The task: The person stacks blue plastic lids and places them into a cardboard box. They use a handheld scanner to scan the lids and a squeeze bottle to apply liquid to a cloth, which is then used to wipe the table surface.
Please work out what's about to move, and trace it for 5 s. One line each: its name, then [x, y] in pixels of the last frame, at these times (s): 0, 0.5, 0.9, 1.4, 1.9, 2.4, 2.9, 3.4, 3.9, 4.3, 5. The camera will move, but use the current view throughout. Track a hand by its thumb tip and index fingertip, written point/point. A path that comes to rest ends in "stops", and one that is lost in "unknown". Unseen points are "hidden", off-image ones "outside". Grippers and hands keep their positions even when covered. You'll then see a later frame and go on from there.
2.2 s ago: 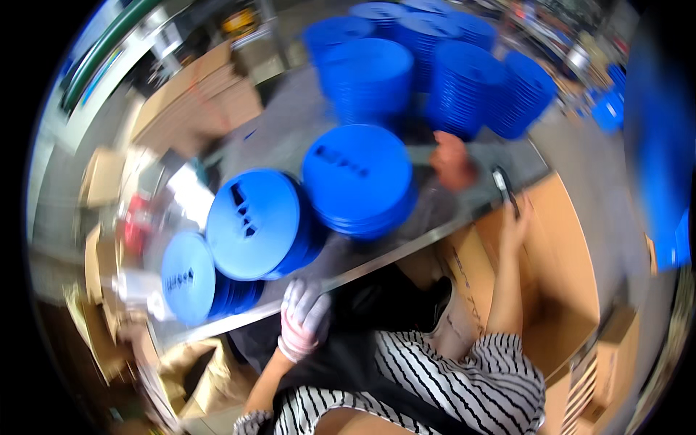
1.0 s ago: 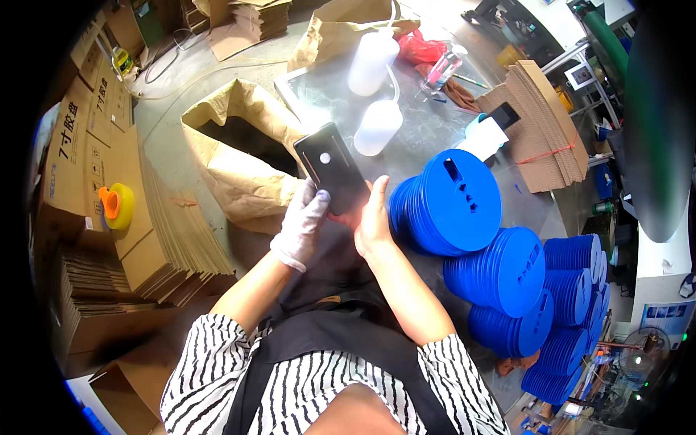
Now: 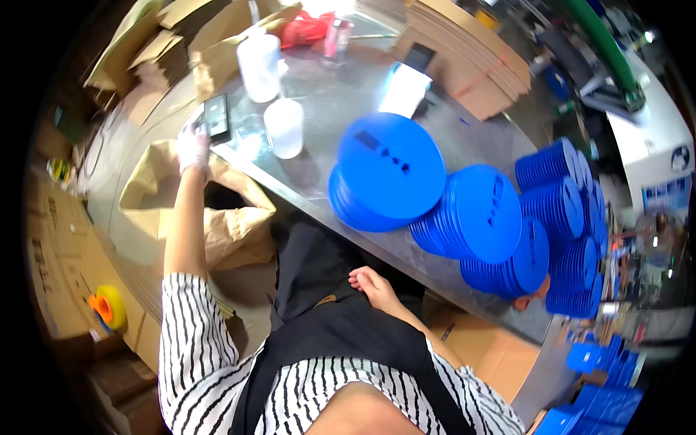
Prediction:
large open cardboard box: [487, 353] [487, 353] [487, 353] [487, 353] [487, 353] [490, 400] [481, 401] [483, 399] [481, 396] [479, 399] [472, 405]
left hand: [205, 125]/[201, 122] [294, 198]/[301, 176] [316, 174]/[326, 169] [323, 176]/[325, 165] [318, 169]/[307, 153] [316, 153]/[307, 143] [308, 147]/[305, 140] [299, 146]/[295, 141] [297, 148]/[295, 145] [315, 146]/[311, 141] [354, 190]/[348, 177]
right hand: [357, 275]/[351, 276] [387, 279]/[385, 272] [383, 274]/[388, 259] [369, 265]/[376, 253] [456, 361]/[442, 355] [424, 396]/[425, 393] [437, 401]/[428, 391] [423, 402]/[422, 398] [416, 403]/[418, 398] [417, 401]/[419, 399] outside

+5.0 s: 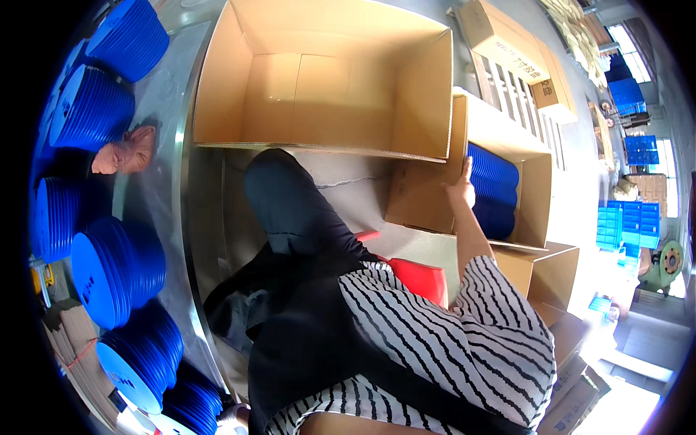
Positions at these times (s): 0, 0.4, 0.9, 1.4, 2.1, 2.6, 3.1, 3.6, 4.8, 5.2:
large open cardboard box: [324, 85] [324, 85] [324, 85] [317, 84] [309, 85] [319, 70] [306, 77] stops
cardboard box packed with blue lids: [478, 179] [475, 180] [476, 201] [484, 192] stops
stack of blue plastic lids: [190, 408] [190, 408] [190, 408] [190, 408] [190, 408] [190, 408] [190, 408] [181, 398] [229, 390] [201, 268]
left hand: [202, 373]/[200, 374] [207, 413]/[206, 415] [215, 417]/[216, 420] [216, 415]/[212, 411] [220, 420]/[216, 412] [220, 418]/[218, 414] [215, 413]/[213, 408] [190, 430]/[180, 407] [253, 414]/[245, 397] [195, 300]/[197, 280]
right hand: [440, 189]/[471, 161] [467, 183]/[485, 158] [452, 195]/[472, 168] [365, 129]/[361, 127] [379, 147]/[374, 143] [362, 114]/[357, 116] [259, 186]/[255, 179] [184, 350]/[185, 340] [193, 339]/[209, 352] [233, 212]/[222, 227]

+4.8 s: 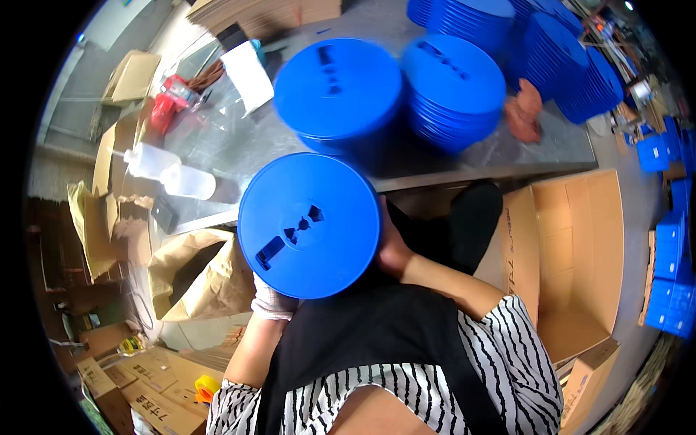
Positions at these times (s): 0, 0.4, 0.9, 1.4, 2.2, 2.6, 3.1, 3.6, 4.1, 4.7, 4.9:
stack of blue plastic lids: [310, 225] [436, 199] [553, 246] [502, 210] [531, 206] stops
stack of blue plastic lids: [339, 96] [339, 96] [339, 96] [339, 96] [339, 96] [333, 102] [338, 107] [362, 187] [499, 213] [549, 274] [531, 261]
left hand: [269, 247]/[283, 235] [408, 191]/[421, 190] [547, 217]/[547, 230] [522, 207]/[517, 223] [385, 198]/[394, 197] [278, 109]/[291, 101] [303, 97]/[312, 93] [321, 174]/[344, 166] [503, 181]/[511, 191] [548, 252]/[548, 262] [527, 256]/[522, 274]
right hand: [383, 194]/[346, 200] [486, 228]/[464, 212] [576, 276]/[563, 272] [524, 235]/[513, 237] [558, 211]/[552, 200] [399, 154]/[396, 146] [398, 122]/[382, 120] [444, 182]/[405, 173] [553, 255]/[538, 233] [585, 305]/[571, 299] [561, 268]/[548, 269]

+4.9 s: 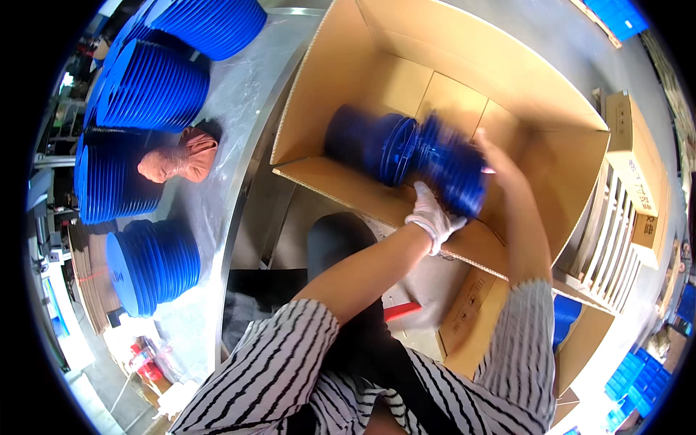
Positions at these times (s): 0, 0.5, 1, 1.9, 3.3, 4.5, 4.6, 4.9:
stack of blue plastic lids: [444, 163] [437, 169] [439, 166] [438, 169] [431, 175] [433, 173] stops
left hand: [419, 181]/[444, 193] [269, 201]/[292, 188] [337, 170]/[340, 143] [339, 169]/[341, 155] stops
right hand: [480, 135]/[473, 144] [461, 169]/[473, 167] [373, 150]/[368, 127] [515, 170]/[508, 158] [479, 177]/[481, 165] [465, 171]/[454, 156] [463, 171]/[453, 157] [469, 166]/[464, 160]

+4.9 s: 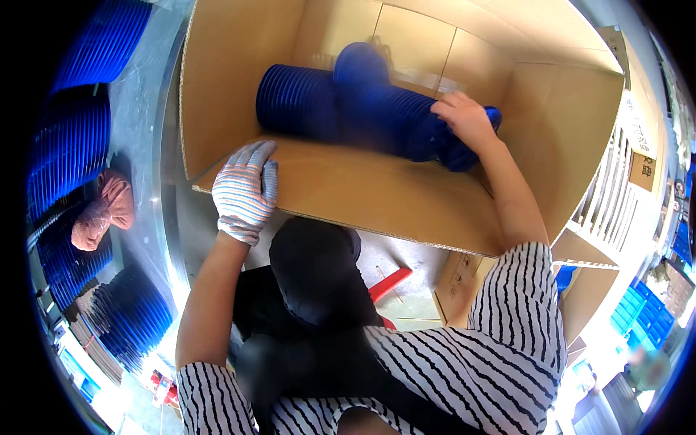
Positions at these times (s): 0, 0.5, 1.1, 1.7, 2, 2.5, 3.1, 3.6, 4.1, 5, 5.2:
stack of blue plastic lids: [397, 123] [394, 123] [390, 120] [395, 123] [399, 121] [400, 125] [398, 125] [388, 127] stops
left hand: [270, 163]/[270, 144] [267, 162]/[270, 144] [268, 165]/[269, 145] [269, 164]/[270, 146] [269, 162]/[272, 145] [270, 165]/[270, 148] [274, 165]/[273, 146] [367, 64]/[341, 44] [325, 118]/[316, 112] [289, 164]/[286, 137] [241, 232]/[240, 197]
right hand: [444, 112]/[438, 106] [498, 106]/[496, 105] [445, 112]/[453, 113] [453, 112]/[456, 108] [496, 111]/[496, 120] [469, 106]/[444, 118] [464, 104]/[443, 112] [455, 113]/[430, 119] [445, 106]/[430, 108] [440, 101]/[451, 106] [444, 99]/[456, 101]

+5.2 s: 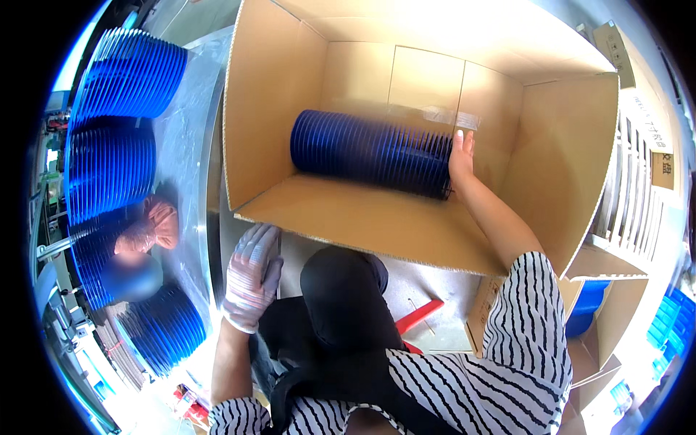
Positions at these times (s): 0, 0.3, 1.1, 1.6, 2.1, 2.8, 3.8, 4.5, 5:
stack of blue plastic lids: [409, 160] [415, 157] [445, 118] [369, 211] stops
stack of blue plastic lids: [161, 328] [161, 328] [161, 328] [161, 328] [150, 293] [144, 301] [475, 186] [459, 178] [453, 183]
single blue plastic lid: hidden hidden hidden hidden hidden hidden [435, 149] [405, 110] [400, 117]
left hand: [277, 259]/[276, 229] [283, 316]/[281, 293] [268, 361]/[251, 343] [149, 366]/[154, 333] [132, 348]/[140, 305] [123, 358]/[131, 325] [425, 183]/[469, 194] [259, 173]/[251, 152] [261, 193]/[257, 175]
right hand: [459, 132]/[472, 132] [493, 121]/[491, 123] [479, 100]/[480, 114] [132, 255]/[155, 222] [121, 247]/[151, 244] [112, 275]/[139, 263] [489, 129]/[504, 146] [496, 148]/[507, 141] [422, 112]/[428, 107]

